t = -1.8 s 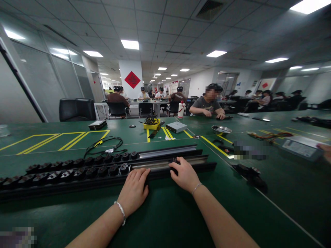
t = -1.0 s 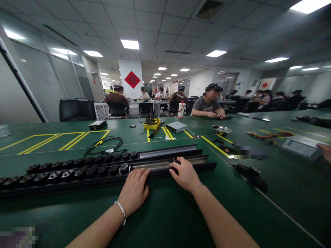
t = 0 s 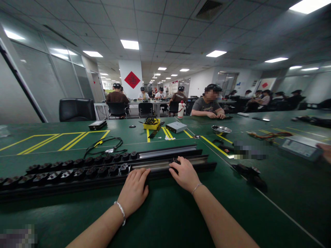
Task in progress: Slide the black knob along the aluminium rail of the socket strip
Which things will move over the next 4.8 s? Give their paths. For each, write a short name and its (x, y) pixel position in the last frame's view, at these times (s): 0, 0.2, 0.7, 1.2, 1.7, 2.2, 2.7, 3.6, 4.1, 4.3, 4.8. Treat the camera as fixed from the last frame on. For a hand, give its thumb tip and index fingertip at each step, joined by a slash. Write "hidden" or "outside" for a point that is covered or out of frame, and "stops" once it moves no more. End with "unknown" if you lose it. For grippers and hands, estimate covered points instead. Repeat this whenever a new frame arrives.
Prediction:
right hand: (171, 169)/(170, 166) (173, 167)/(171, 166) (173, 167)/(171, 166) (173, 167)/(172, 166) (173, 167)/(172, 166) (174, 167)/(172, 166) (175, 166)/(172, 167) (176, 163)/(177, 159) stops

